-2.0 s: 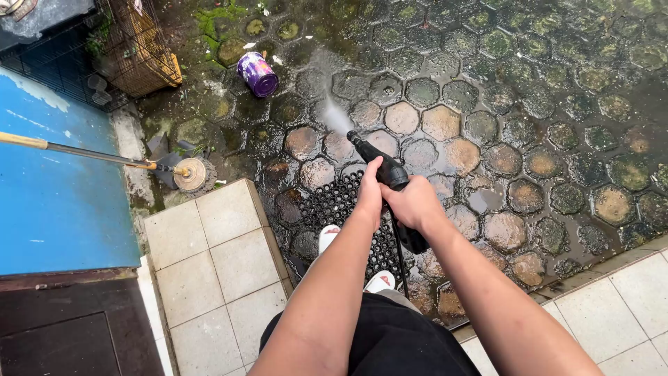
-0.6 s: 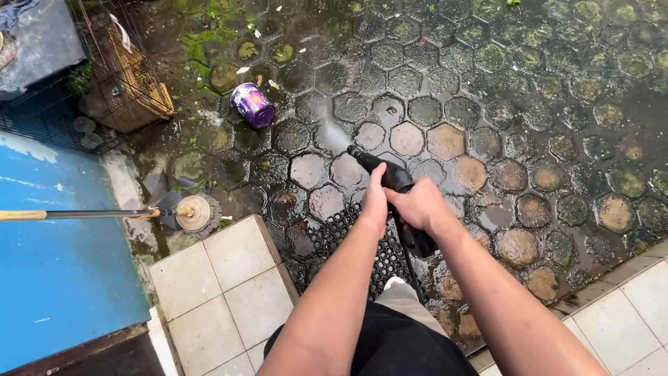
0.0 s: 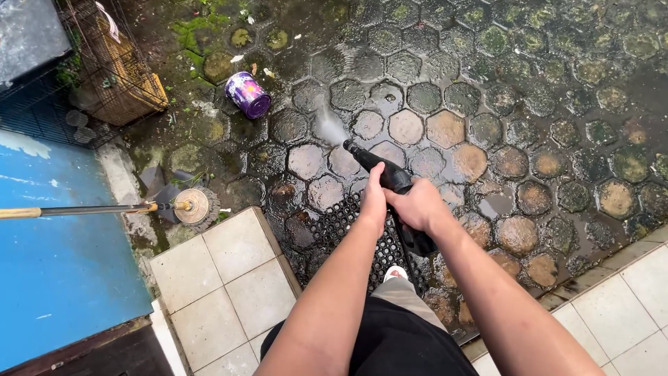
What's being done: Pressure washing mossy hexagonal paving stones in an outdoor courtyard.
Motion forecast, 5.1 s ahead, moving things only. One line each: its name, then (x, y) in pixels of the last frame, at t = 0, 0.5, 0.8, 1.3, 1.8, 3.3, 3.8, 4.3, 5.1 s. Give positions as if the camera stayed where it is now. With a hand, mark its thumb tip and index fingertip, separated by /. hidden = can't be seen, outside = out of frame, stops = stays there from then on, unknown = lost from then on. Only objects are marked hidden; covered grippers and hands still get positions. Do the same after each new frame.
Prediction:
black pressure washer spray gun: (395, 179) (393, 177) (393, 175) (389, 168) (386, 160) (417, 170) (425, 181) (537, 194) outside
left hand: (380, 164)/(394, 175) (376, 164)/(393, 175) (376, 162)/(393, 172) (372, 154)/(390, 164) (371, 144)/(388, 161) (404, 152)/(418, 173) (417, 162)/(425, 190) (529, 166)/(526, 199) outside/(664, 375)
right hand: (384, 193)/(399, 205) (383, 193)/(396, 203) (383, 190)/(395, 198) (377, 183)/(393, 194) (373, 174)/(390, 189) (402, 182)/(415, 198) (409, 190)/(418, 209) (516, 201)/(509, 211) outside/(639, 361)

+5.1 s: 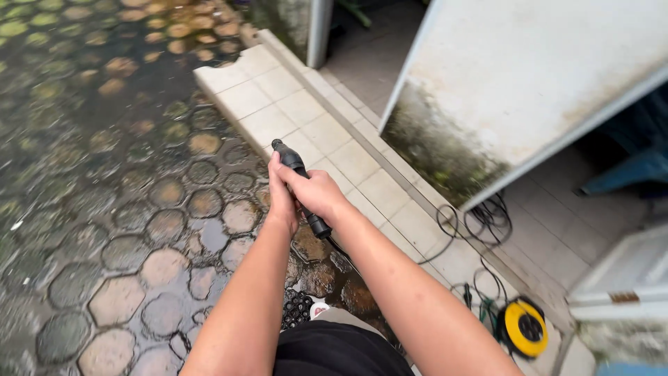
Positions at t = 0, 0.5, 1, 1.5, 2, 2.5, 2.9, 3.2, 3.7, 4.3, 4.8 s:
black pressure washer spray gun: (293, 165) (360, 171) (478, 219) (625, 274) outside outside outside outside outside outside outside
left hand: (273, 155)/(301, 174) (347, 147)/(370, 160) (485, 179)/(487, 205) (659, 240)/(598, 249) outside outside outside outside outside outside outside
right hand: (278, 168)/(290, 194) (374, 150)/(360, 182) (521, 208)/(489, 222) outside outside outside outside outside outside outside outside

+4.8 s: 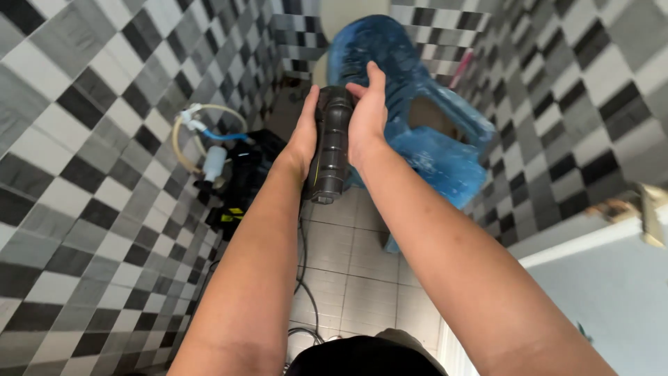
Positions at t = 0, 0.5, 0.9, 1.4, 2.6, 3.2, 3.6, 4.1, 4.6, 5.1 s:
black pressure washer spray gun: (333, 132) (306, 126) (268, 172) (236, 195) (297, 223) outside outside outside outside outside
left hand: (314, 86)/(346, 111) (300, 90)/(313, 129) (254, 136)/(279, 167) (205, 167)/(241, 183) (260, 268)/(280, 244) outside outside outside outside outside
right hand: (372, 63)/(343, 85) (337, 58)/(322, 80) (287, 122)/(283, 135) (239, 151)/(239, 171) (277, 231)/(294, 232) outside outside outside outside outside

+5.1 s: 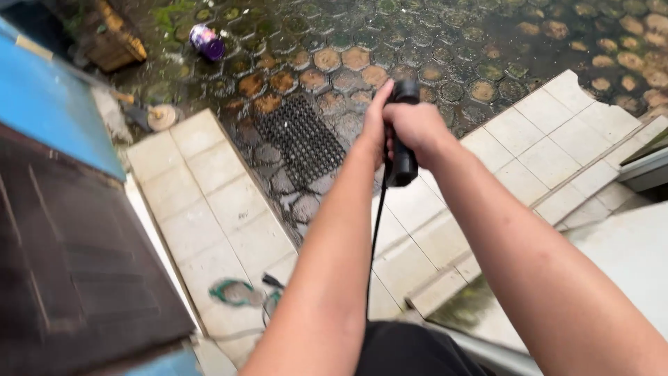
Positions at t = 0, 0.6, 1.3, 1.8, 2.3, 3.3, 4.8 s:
black pressure washer spray gun: (403, 115) (406, 76) (436, 74) (462, 74) (493, 67) (539, 42) (564, 51)
left hand: (388, 83)/(391, 122) (396, 59)/(394, 91) (429, 60)/(429, 87) (452, 62)/(455, 88) (484, 56)/(482, 84) (531, 35)/(531, 59) (558, 46)/(556, 69)
right hand: (383, 113)/(387, 126) (388, 76)/(392, 94) (418, 73)/(421, 92) (446, 68)/(447, 91) (479, 64)/(478, 84) (529, 34)/(527, 51) (556, 42)/(556, 54)

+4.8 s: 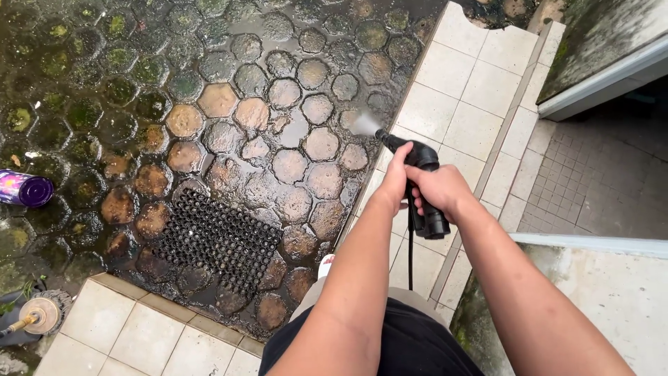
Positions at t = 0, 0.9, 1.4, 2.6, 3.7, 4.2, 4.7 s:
black pressure washer spray gun: (422, 162) (412, 155) (365, 159) (264, 227) outside outside outside
left hand: (409, 145)/(422, 171) (397, 135)/(410, 165) (348, 137)/(363, 171) (237, 203)/(276, 212) outside outside outside
right hand: (406, 169)/(416, 190) (394, 166)/(405, 190) (347, 177)/(361, 198) (245, 263)/(269, 273) outside outside outside

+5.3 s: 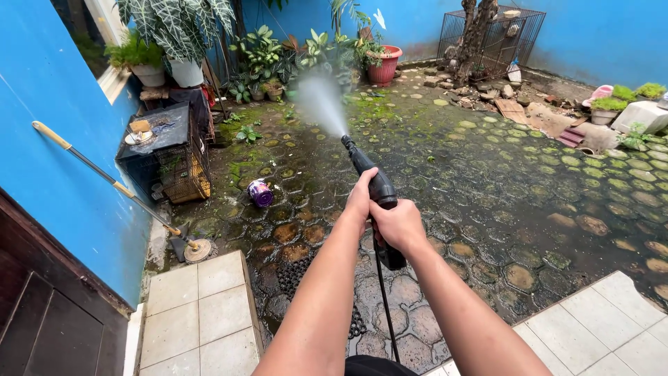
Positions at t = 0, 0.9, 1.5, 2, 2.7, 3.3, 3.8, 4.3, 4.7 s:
black pressure washer spray gun: (381, 190) (394, 197) (440, 298) (441, 277) (442, 274) (442, 269) (441, 267) (447, 263) (444, 257)
left hand: (374, 170)/(384, 187) (382, 177)/(397, 197) (430, 279)/(441, 306) (421, 265)/(437, 284) (427, 264)/(434, 296) (428, 258)/(437, 286) (429, 255)/(436, 284) (433, 251)/(444, 278) (431, 247)/(442, 273)
right hand: (368, 203)/(376, 222) (378, 208)/(384, 223) (424, 302)/(428, 321) (421, 269)/(430, 295) (425, 261)/(431, 296) (425, 258)/(429, 290) (424, 256)/(428, 287) (429, 251)/(434, 282) (427, 245)/(432, 276)

